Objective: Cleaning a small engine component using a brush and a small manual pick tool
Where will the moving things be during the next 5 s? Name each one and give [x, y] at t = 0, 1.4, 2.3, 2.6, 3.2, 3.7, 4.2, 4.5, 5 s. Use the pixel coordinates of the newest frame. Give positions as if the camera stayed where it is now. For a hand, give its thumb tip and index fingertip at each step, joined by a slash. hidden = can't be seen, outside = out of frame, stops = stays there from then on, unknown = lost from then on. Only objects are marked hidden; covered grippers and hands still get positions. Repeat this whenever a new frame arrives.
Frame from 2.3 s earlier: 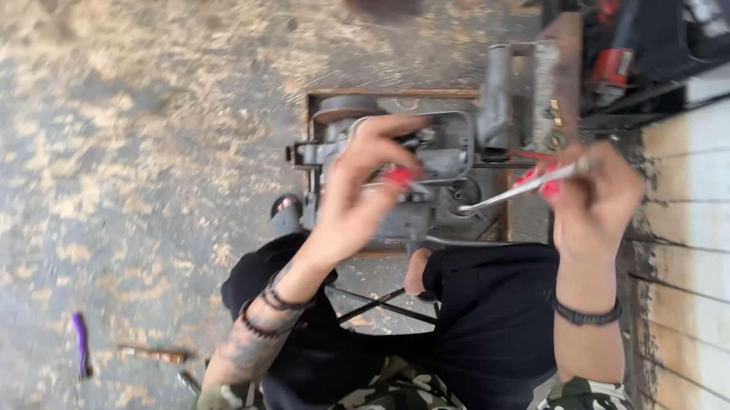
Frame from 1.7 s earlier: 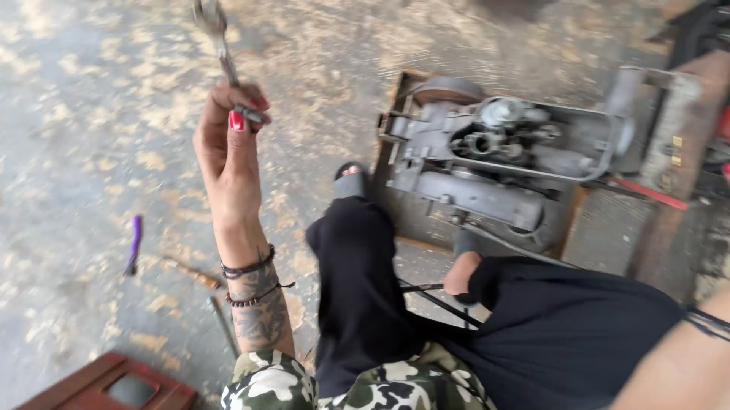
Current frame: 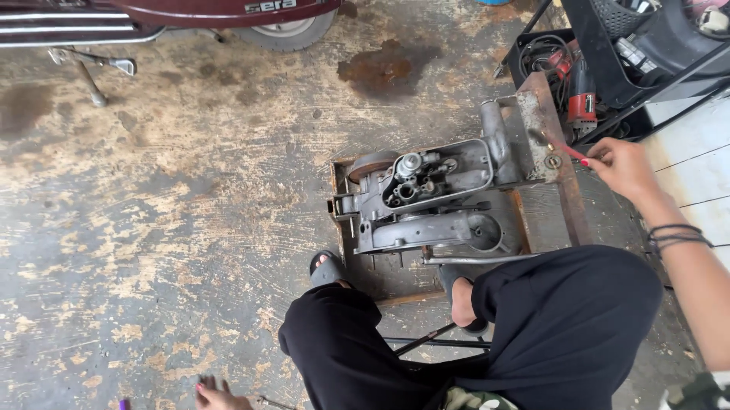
small metal sleeve bolt: hidden [530, 158] [538, 159] [539, 161] [535, 165] [543, 168] [533, 166] [531, 165] [526, 155]
red-handled wire brush: [567, 149] [619, 110] [639, 89] [653, 73] [622, 78] [641, 83] [630, 81] [606, 93] [599, 91]
left hand: [189, 381]/[193, 372] [532, 166]/[523, 143] [534, 159]/[536, 148] [538, 166]/[536, 148] [530, 166]/[524, 161] [538, 171]/[509, 163] [528, 166]/[508, 152] [528, 161]/[513, 138] [528, 164]/[524, 141]
right hand: [589, 163]/[590, 159] [594, 151]/[547, 154] [614, 125]/[568, 132] [596, 90]/[562, 122] [575, 98]/[576, 126] [585, 111]/[586, 131] [603, 130]/[566, 132] [557, 154]/[565, 136] [550, 154]/[558, 137]

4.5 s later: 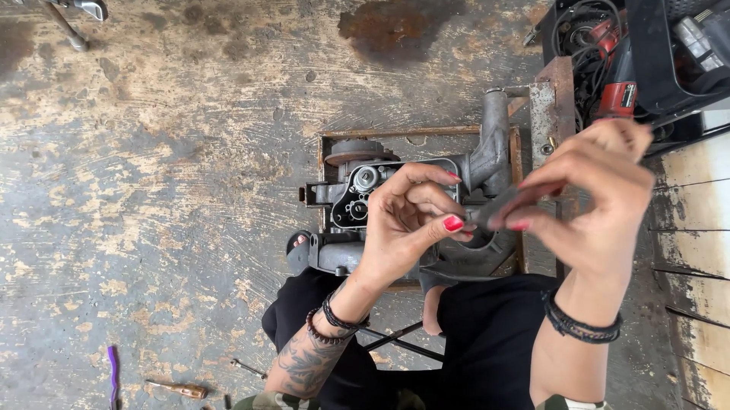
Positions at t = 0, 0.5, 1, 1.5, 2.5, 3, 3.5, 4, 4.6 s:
small metal sleeve bolt: [469, 225] [465, 212] [466, 230] [458, 239] [450, 236] [464, 239] [468, 244] [467, 250] [460, 256]
red-handled wire brush: [536, 194] [530, 187] [515, 200] [507, 227] [508, 234] [561, 220] [519, 218] [535, 224] [528, 239]
left hand: [464, 222]/[455, 184] [462, 227]/[468, 190] [467, 254]/[474, 202] [465, 263]/[471, 213] [454, 261]/[461, 215] [460, 254]/[464, 202] [461, 263]/[472, 224] [464, 266]/[475, 229] [455, 273]/[471, 230]
right hand: [506, 214]/[528, 183] [495, 213]/[519, 185] [497, 216]/[504, 190] [492, 241]/[503, 223] [499, 250]/[517, 227] [558, 237]/[565, 205] [513, 237]/[520, 206] [533, 240]/[549, 206] [526, 256]/[539, 222]

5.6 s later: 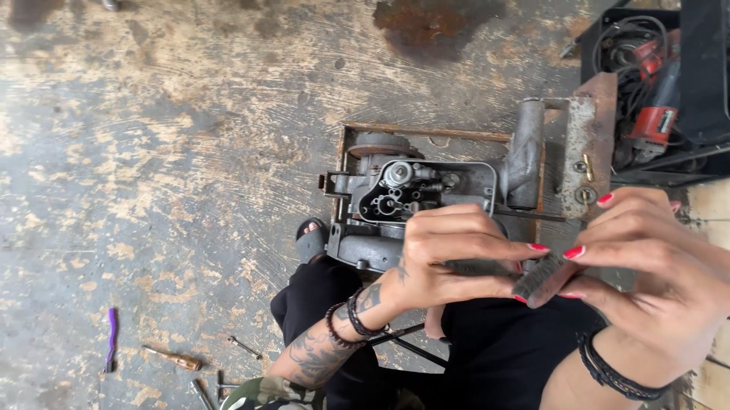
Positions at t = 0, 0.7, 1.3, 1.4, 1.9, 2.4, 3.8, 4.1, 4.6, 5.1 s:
small metal sleeve bolt: [527, 269] [521, 269] [522, 278] [522, 279] [521, 273] [526, 273] [524, 267] [522, 274] [510, 269] [508, 267]
red-handled wire brush: [561, 271] [554, 272] [583, 272] [580, 271] [565, 266] [636, 244] [585, 260] [582, 263] [570, 275] [543, 271]
left hand: [523, 289]/[535, 248] [518, 286]/[531, 248] [526, 300]/[530, 253] [526, 301]/[531, 254] [522, 292]/[530, 247] [532, 292]/[531, 251] [517, 280]/[512, 251] [514, 291]/[529, 244] [506, 282]/[517, 244] [502, 283]/[513, 245]
right hand: [561, 288]/[575, 254] [548, 288]/[565, 260] [588, 286]/[605, 258] [583, 283]/[596, 254] [562, 277]/[583, 255] [570, 286]/[563, 241] [546, 263]/[537, 269] [536, 272]/[535, 273] [605, 288]/[545, 279] [537, 284]/[544, 265]

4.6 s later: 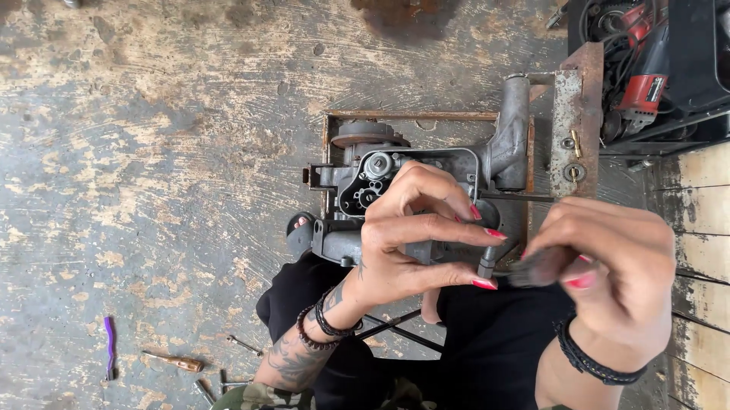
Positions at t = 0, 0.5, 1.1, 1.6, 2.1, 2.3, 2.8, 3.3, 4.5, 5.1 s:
small metal sleeve bolt: [487, 262] [485, 259] [482, 263] [473, 264] [481, 259] [474, 268] [475, 265] [474, 268] [474, 263] [481, 264]
red-handled wire brush: [550, 264] [525, 259] [516, 258] [514, 262] [508, 256] [513, 257] [512, 264] [527, 260] [534, 258] [536, 254]
left hand: [483, 276]/[493, 235] [479, 277]/[490, 236] [476, 280]/[486, 239] [466, 282]/[477, 236] [470, 275]/[487, 237] [469, 285]/[480, 241] [465, 282]/[481, 239] [469, 288]/[482, 240] [475, 282]/[479, 236] [483, 280]/[487, 241]
right hand: [583, 280]/[526, 268] [518, 274]/[526, 251] [505, 269]/[513, 255] [496, 271]/[492, 266] [492, 269]/[503, 258] [503, 266]/[499, 254] [509, 262]/[505, 254] [514, 275]/[534, 248] [527, 273]/[534, 243] [522, 273]/[544, 233]

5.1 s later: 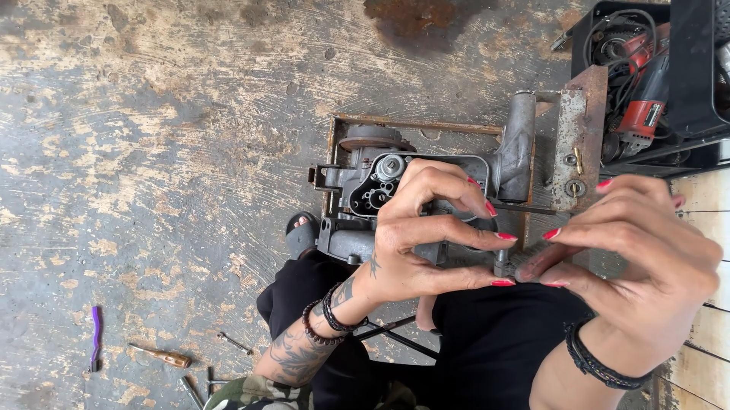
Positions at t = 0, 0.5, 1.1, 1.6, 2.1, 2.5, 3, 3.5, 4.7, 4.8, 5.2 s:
red-handled wire brush: [550, 257] [550, 256] [534, 262] [531, 265] [619, 235] [572, 239] [552, 255] [536, 248] [536, 263] stops
left hand: [503, 277]/[508, 240] [498, 277]/[504, 239] [491, 277]/[506, 245] [492, 282]/[503, 242] [494, 267]/[501, 230] [495, 262]/[504, 227] [494, 279]/[498, 238] [493, 283]/[492, 247] [494, 288]/[493, 249] stops
right hand: [536, 275]/[558, 239] [525, 279]/[564, 246] [517, 287]/[544, 251] [528, 283]/[532, 255] [576, 287]/[566, 245] [507, 253]/[496, 243] [578, 259]/[530, 220] [538, 268]/[550, 237] [526, 291]/[554, 251] [525, 284]/[554, 245] [521, 295]/[555, 253]

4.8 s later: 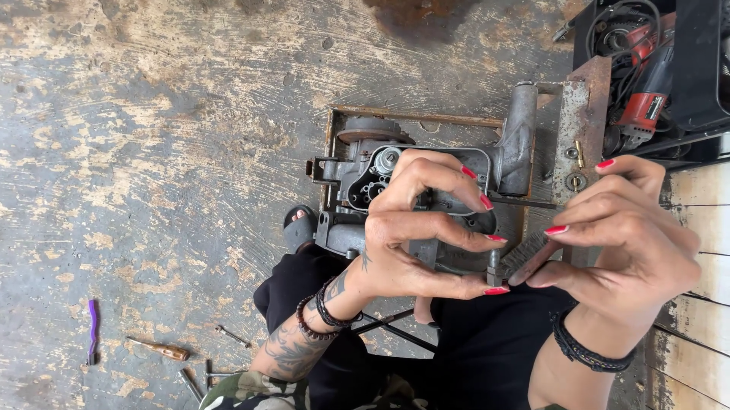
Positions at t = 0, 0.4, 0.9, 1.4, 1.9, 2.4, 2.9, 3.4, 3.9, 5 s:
red-handled wire brush: [541, 256] [540, 261] [533, 260] [579, 249] [548, 263] [529, 263] [536, 259] [544, 235] [523, 267] [546, 257]
left hand: [499, 286]/[495, 246] [501, 283]/[499, 249] [492, 278]/[503, 241] [503, 286]/[502, 249] [498, 289]/[502, 253] [492, 282]/[497, 248] [494, 273]/[497, 238] [491, 271]/[499, 234] [492, 272]/[499, 242] [488, 278]/[495, 238]
right hand: [527, 280]/[558, 240] [523, 292]/[559, 249] [515, 280]/[546, 244] [557, 265]/[586, 228] [537, 289]/[560, 246] [506, 293]/[543, 247] [517, 269]/[555, 243] [522, 254]/[563, 231] [502, 291]/[546, 255] [540, 276]/[557, 250]

